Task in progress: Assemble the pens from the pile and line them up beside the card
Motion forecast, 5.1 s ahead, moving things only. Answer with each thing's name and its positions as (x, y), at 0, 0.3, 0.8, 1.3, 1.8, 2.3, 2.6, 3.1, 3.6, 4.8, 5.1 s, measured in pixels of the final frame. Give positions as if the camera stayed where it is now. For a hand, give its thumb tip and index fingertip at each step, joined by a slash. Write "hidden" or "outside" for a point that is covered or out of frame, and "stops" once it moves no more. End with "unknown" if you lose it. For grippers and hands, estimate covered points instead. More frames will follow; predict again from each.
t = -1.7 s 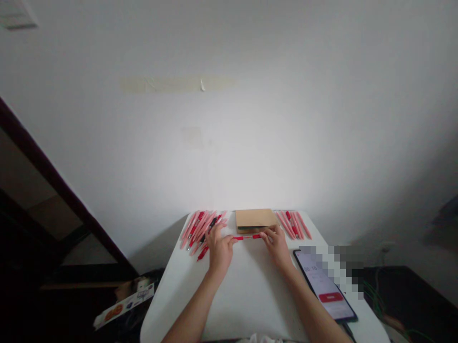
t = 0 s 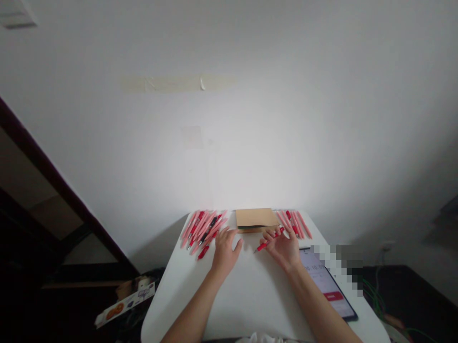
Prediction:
red retractable pen: (270, 240) (271, 239) (270, 240) (272, 237) (274, 229) (277, 229) (277, 230) (274, 228) (270, 230) stops
brown kraft notebook: (257, 219) (257, 219) (257, 219) (255, 221) (253, 229) (251, 234) (248, 236) (245, 243) (247, 256) stops
left hand: (239, 240)/(240, 232) (241, 243)/(243, 237) (243, 240)/(244, 227) (245, 242)/(248, 234) (246, 247)/(248, 245) (251, 254)/(251, 248) (252, 252)/(254, 247) (249, 253)/(254, 248) (256, 260)/(254, 246) (256, 259)/(251, 241) (256, 259)/(251, 241)
right hand: (283, 225)/(282, 236) (284, 223)/(281, 234) (284, 223)/(281, 234) (275, 225)/(274, 226) (280, 223)/(274, 222) (273, 225)/(273, 226) (270, 226)/(269, 224) (266, 228)/(266, 229) (263, 230)/(261, 233) stops

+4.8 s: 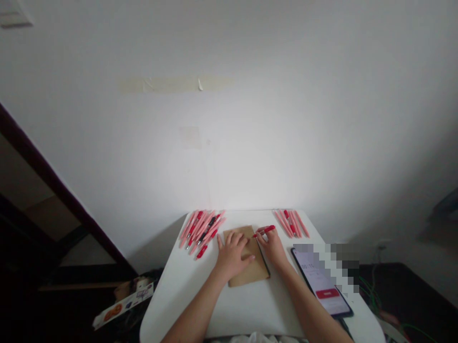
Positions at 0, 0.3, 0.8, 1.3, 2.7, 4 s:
red retractable pen: (265, 231) (266, 231) (266, 230) (275, 237) (275, 236) (273, 234)
brown kraft notebook: (246, 254) (247, 255) (247, 255) (252, 262) stops
right hand: (257, 232)/(256, 233) (258, 232)/(258, 233) (260, 230)/(260, 232) (260, 230)/(265, 237) (265, 234)/(265, 238) (261, 233)/(265, 241)

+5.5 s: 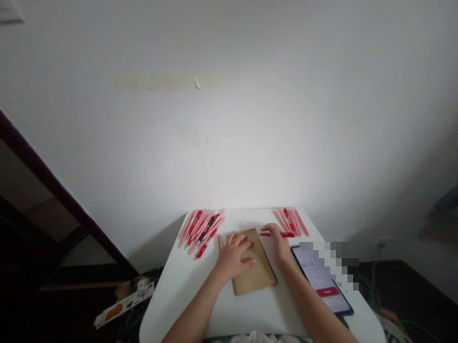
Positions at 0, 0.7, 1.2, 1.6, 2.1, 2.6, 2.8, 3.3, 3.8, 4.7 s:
red retractable pen: (277, 234) (279, 236) (281, 236) (279, 233) (270, 224) (270, 214) (271, 214) (273, 215) (274, 216) hidden
brown kraft notebook: (251, 260) (251, 260) (252, 260) (252, 260) (246, 253) (242, 242) (244, 234) (248, 227) (250, 219) (250, 219)
left hand: (255, 263)/(253, 245) (255, 263)/(253, 244) (255, 263)/(253, 244) (255, 263)/(252, 244) (249, 254)/(245, 242) (253, 248)/(248, 235) (255, 244)/(252, 230) (250, 238)/(257, 230) (248, 226)/(257, 220) (224, 233)/(226, 221)
right hand: (270, 226)/(265, 230) (297, 220)/(280, 234) (293, 221)/(283, 234) (284, 221)/(278, 226) (268, 218)/(267, 217) (273, 216)/(273, 216) (273, 216)/(275, 216) (276, 214)/(277, 215) (277, 216)/(278, 216) (268, 220)/(267, 217)

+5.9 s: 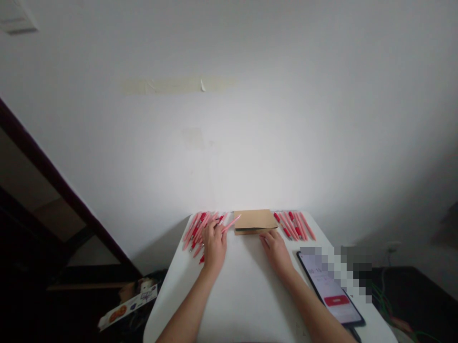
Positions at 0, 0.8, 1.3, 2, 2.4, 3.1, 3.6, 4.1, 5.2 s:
pink pen barrel: (230, 224) (251, 236) stops
left hand: (224, 231)/(225, 228) (240, 240)/(241, 237) (237, 238)/(238, 237) (235, 239)/(238, 239) stops

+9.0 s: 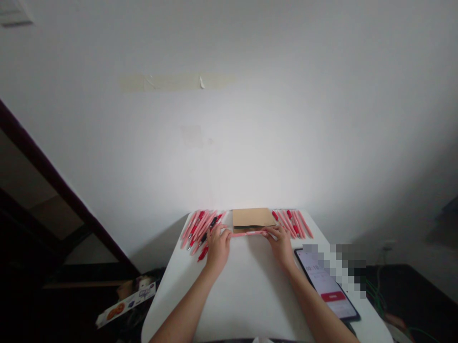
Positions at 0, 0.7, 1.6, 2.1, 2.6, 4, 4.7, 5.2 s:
pink pen barrel: (253, 232) (260, 231) (266, 227) (267, 227) (266, 227) (266, 228) (265, 228) (259, 232)
left hand: (228, 234)/(232, 235) (226, 234)/(229, 234) (223, 233)/(227, 232) (228, 238)/(230, 238) (224, 239)/(228, 238) (225, 240)/(225, 242) (227, 244)/(224, 242) (234, 241)/(234, 236)

